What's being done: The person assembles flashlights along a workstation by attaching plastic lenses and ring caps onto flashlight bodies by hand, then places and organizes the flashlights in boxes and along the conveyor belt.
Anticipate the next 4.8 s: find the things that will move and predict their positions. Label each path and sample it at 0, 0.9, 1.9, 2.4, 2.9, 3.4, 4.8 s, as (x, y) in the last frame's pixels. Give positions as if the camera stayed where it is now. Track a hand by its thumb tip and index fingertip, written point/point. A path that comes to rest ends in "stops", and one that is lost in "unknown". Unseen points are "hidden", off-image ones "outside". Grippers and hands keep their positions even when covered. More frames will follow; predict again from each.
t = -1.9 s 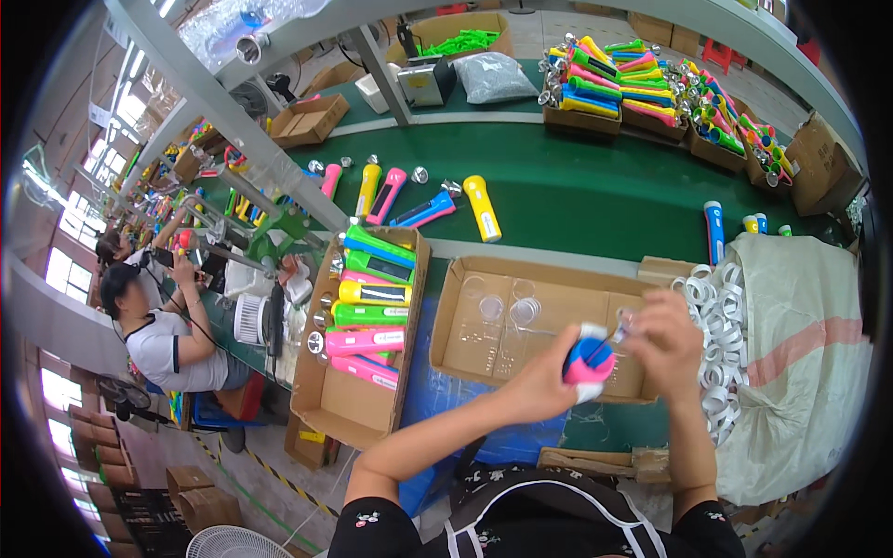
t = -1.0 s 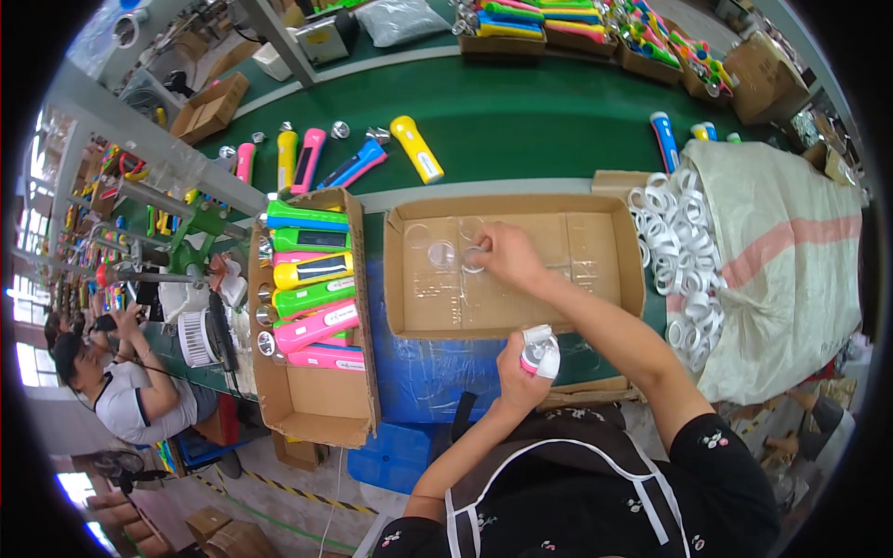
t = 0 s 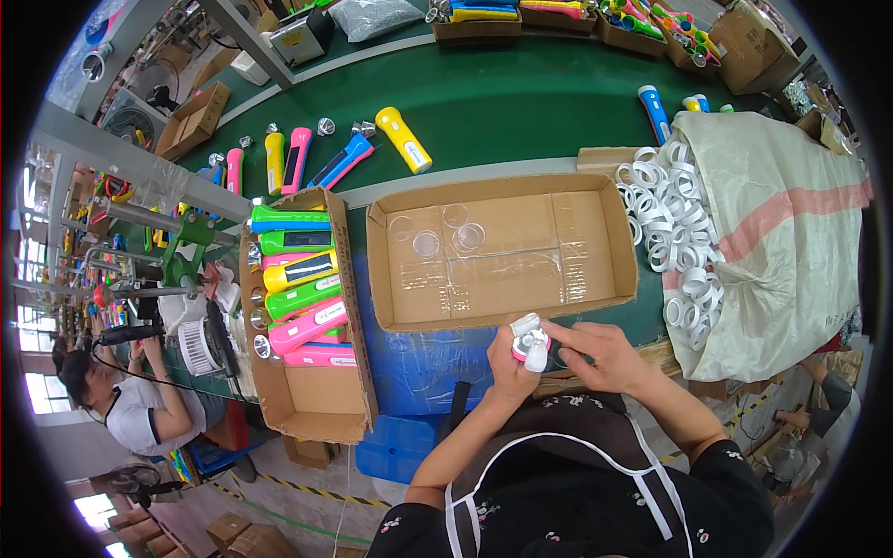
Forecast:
pink and blue flashlight: (529, 346) (555, 358) (556, 362) (570, 354) (570, 385) (588, 389) (594, 394)
white ring cap: hidden hidden hidden (649, 316) (599, 336) (565, 335) (572, 350)
clear plastic lens: (530, 339) (561, 351) hidden hidden hidden hidden hidden
left hand: (542, 339)/(528, 320) (582, 361)/(561, 328) (576, 367)/(564, 341) (524, 317)/(528, 306) (568, 334)/(578, 332) (560, 360)/(554, 324) (567, 361)/(567, 330)
right hand: (569, 354)/(545, 324) (586, 364)/(572, 353) (566, 360)/(566, 322) (640, 329)/(649, 324) (605, 355)/(599, 338) (563, 351)/(578, 348) (580, 348)/(580, 345)

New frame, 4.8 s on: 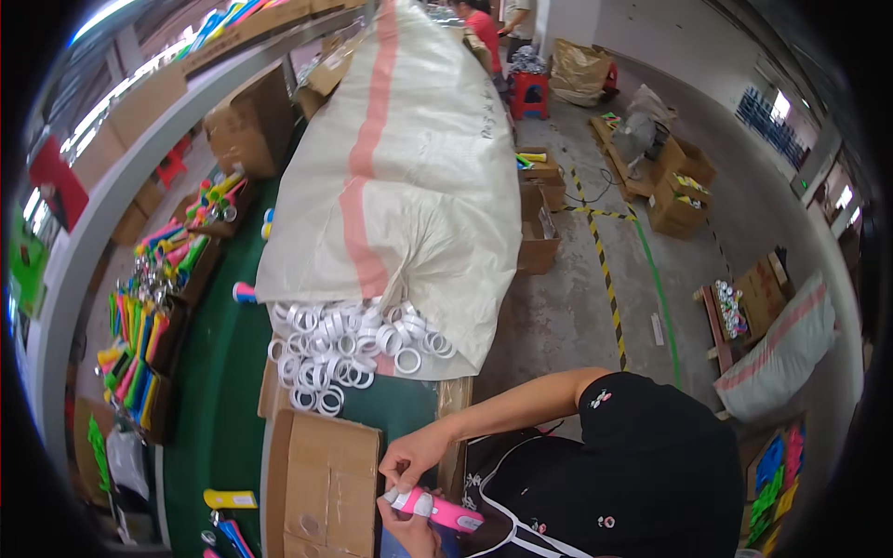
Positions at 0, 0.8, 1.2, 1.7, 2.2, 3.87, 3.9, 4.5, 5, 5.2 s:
pink and blue flashlight: (435, 509) (470, 483) (471, 475) (438, 476) (428, 473) (243, 322) stops
yellow and blue flashlight: (230, 499) (230, 499) (230, 499) (230, 499) (230, 499) (311, 527) (320, 530) (392, 524) (401, 520) (402, 521)
white ring cap: (406, 499) (416, 495) (406, 491) (393, 520) (392, 516) hidden hidden hidden hidden hidden
clear plastic lens: hidden hidden hidden hidden hidden hidden hidden hidden (313, 520) (309, 502)
left hand: (420, 499)/(397, 488) (439, 489)/(418, 487) (435, 489)/(413, 487) (437, 494)/(403, 489) (414, 481)/(387, 485) (307, 514)/(263, 502) (333, 521)/(286, 510) (391, 519)/(369, 511) (393, 513)/(375, 517) (392, 516)/(375, 518)
right hand: (404, 496)/(406, 488) (414, 490)/(419, 481) (412, 498)/(403, 481) (424, 531)/(365, 517) (409, 522)/(364, 512) (247, 482)/(249, 484) (272, 483)/(271, 482) (390, 515)/(381, 529) (314, 520)/(305, 513) (310, 506)/(301, 501)

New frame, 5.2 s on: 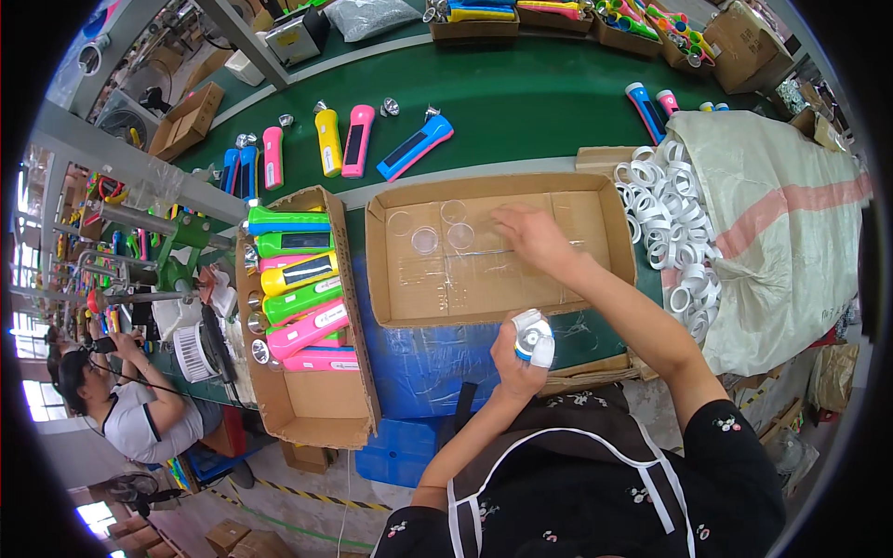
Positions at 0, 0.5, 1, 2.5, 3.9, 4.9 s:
yellow and blue flashlight: (530, 343) (545, 336) (549, 343) (579, 388) (577, 393) (584, 356)
white ring cap: hidden hidden (667, 300) (587, 352) stops
clear plastic lens: (500, 226) (563, 308) hidden hidden hidden hidden
left hand: (546, 334)/(532, 314) (556, 333)/(539, 309) (560, 341)/(552, 324) (594, 381)/(583, 352) (596, 386)/(585, 350) (596, 345)/(587, 324)
right hand: (497, 230)/(495, 216) (569, 316)/(555, 288) (646, 316)/(655, 311) (599, 358)/(602, 356) (589, 366)/(588, 337) (576, 370)/(595, 321)

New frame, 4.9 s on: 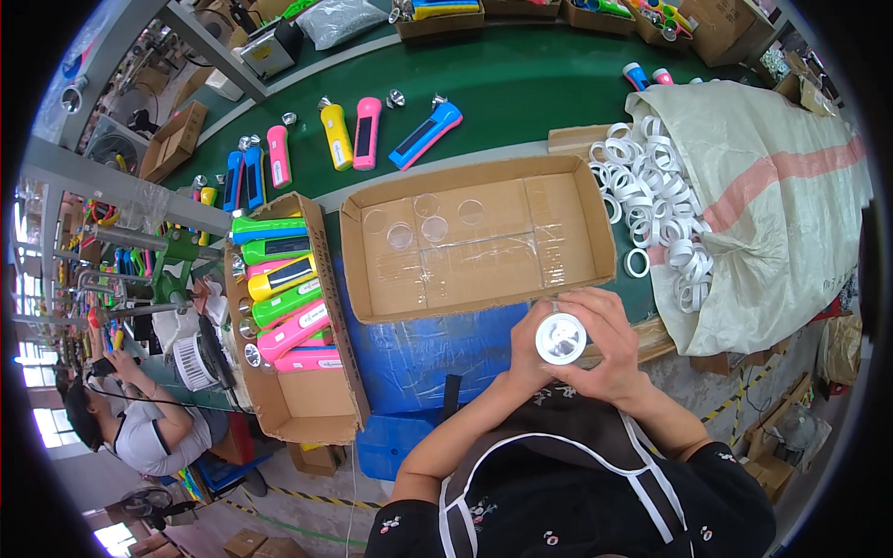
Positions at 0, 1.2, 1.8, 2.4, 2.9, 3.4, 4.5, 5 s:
yellow and blue flashlight: (561, 342) (585, 91) (626, 81) stops
pink and blue flashlight: (426, 134) (447, 117) (508, 192) (500, 324) (511, 315) (566, 329) (549, 359) (549, 364)
white ring cap: (561, 338) (577, 75) hidden hidden hidden hidden hidden hidden
white ring cap: (636, 262) (636, 262) (636, 262) (636, 262) (636, 262) (636, 262) (554, 330) (561, 332)
clear plastic lens: (472, 212) (472, 212) (472, 212) (472, 212) (489, 222) (564, 331) hidden hidden
left hand: (577, 331)/(565, 310) (461, 147)/(446, 107) (536, 266)/(503, 208) (535, 316)/(521, 293) (529, 317)/(518, 294) (577, 342)/(564, 313) (574, 359)/(562, 326) (581, 356)/(567, 332)
right hand: (552, 357)/(567, 306) (585, 107)/(590, 86) (561, 192)/(545, 180) (528, 271)/(507, 253) (491, 221)/(498, 216) (593, 306)/(593, 290) (572, 339)/(574, 330) (579, 335)/(584, 334)

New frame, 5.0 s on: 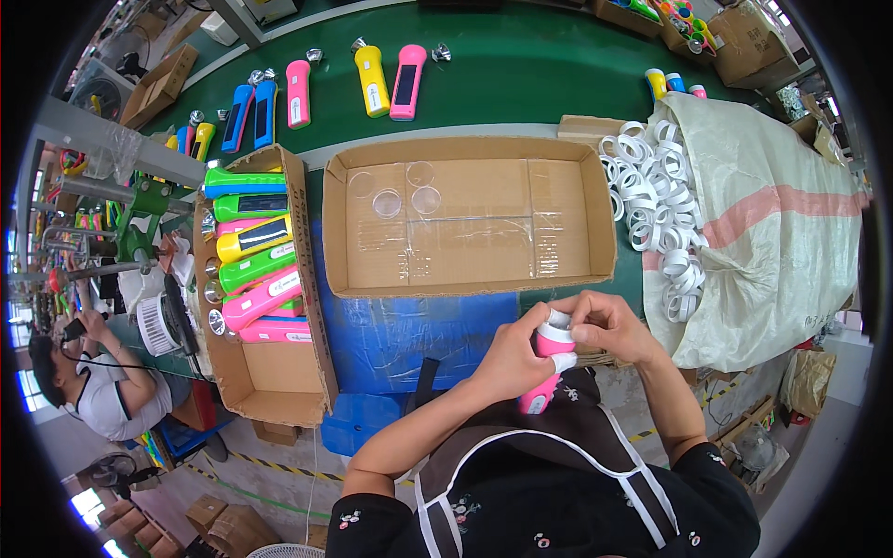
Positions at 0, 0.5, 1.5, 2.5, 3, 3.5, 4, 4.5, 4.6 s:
pink and blue flashlight: (546, 367) (547, 365) (552, 339) (548, 331) (582, 294) (605, 162) (604, 78) (639, 92) (639, 92)
pink and blue flashlight: (407, 81) (407, 81) (407, 81) (407, 81) (407, 81) (407, 81) (432, 80) (587, 199) (568, 269)
white ring cap: (555, 331) (557, 325) (555, 336) (549, 329) (606, 250) (597, 110) hidden hidden hidden
left hand: (570, 357)/(557, 328) (571, 357)/(560, 327) (570, 345)/(558, 314) (567, 329)/(553, 302) (582, 341)/(578, 317) (535, 218)/(527, 183) (436, 89)/(424, 46) (562, 229)/(544, 164) (553, 301)/(536, 235)
right hand: (572, 335)/(576, 334) (561, 332)/(571, 324) (536, 368)/(554, 309) (531, 364)/(544, 298) (636, 248)/(593, 222) (588, 159)/(575, 147) (588, 91)/(603, 66) (588, 160)/(576, 154) (582, 231)/(586, 221)

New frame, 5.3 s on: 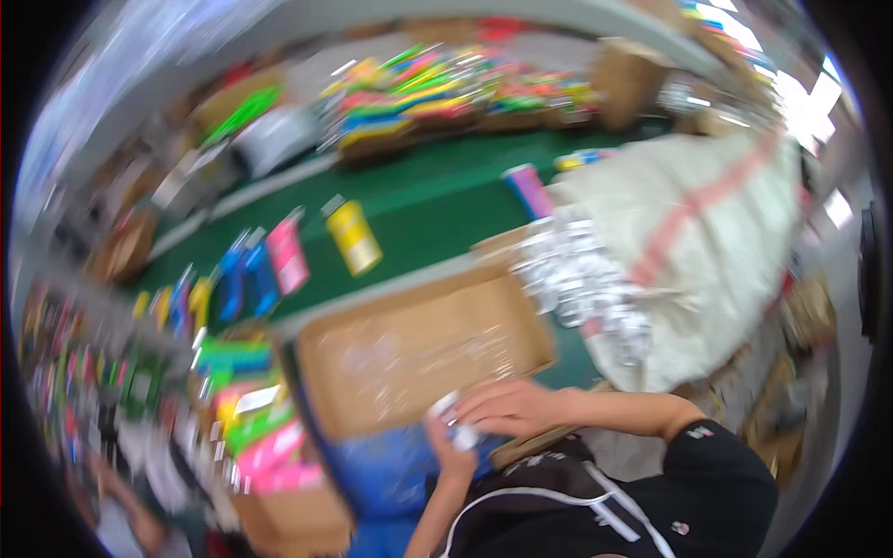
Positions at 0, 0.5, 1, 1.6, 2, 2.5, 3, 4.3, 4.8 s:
pink and blue flashlight: (459, 424) (461, 422) (504, 430) (488, 448) (519, 449) (522, 453) (522, 456) (510, 434) (510, 435)
white ring cap: hidden hidden hidden (555, 356) (520, 402) (513, 422) (517, 423) (505, 432) (507, 433)
clear plastic lens: hidden (380, 333) (508, 420) hidden hidden hidden hidden hidden hidden
left hand: (461, 417)/(443, 400) (468, 409)/(456, 399) (519, 427)/(503, 406) (467, 404)/(481, 413) (503, 411)/(512, 407) (534, 442)/(515, 419) (535, 439)/(520, 420) (534, 434)/(511, 415) (524, 419)/(503, 411)
right hand: (474, 424)/(461, 418) (382, 341)/(382, 334) (510, 420)/(501, 399) (552, 356)/(556, 342) (535, 413)/(524, 404) (523, 425)/(528, 416) (531, 421)/(535, 419) (507, 457)/(498, 409) (503, 454)/(507, 407)

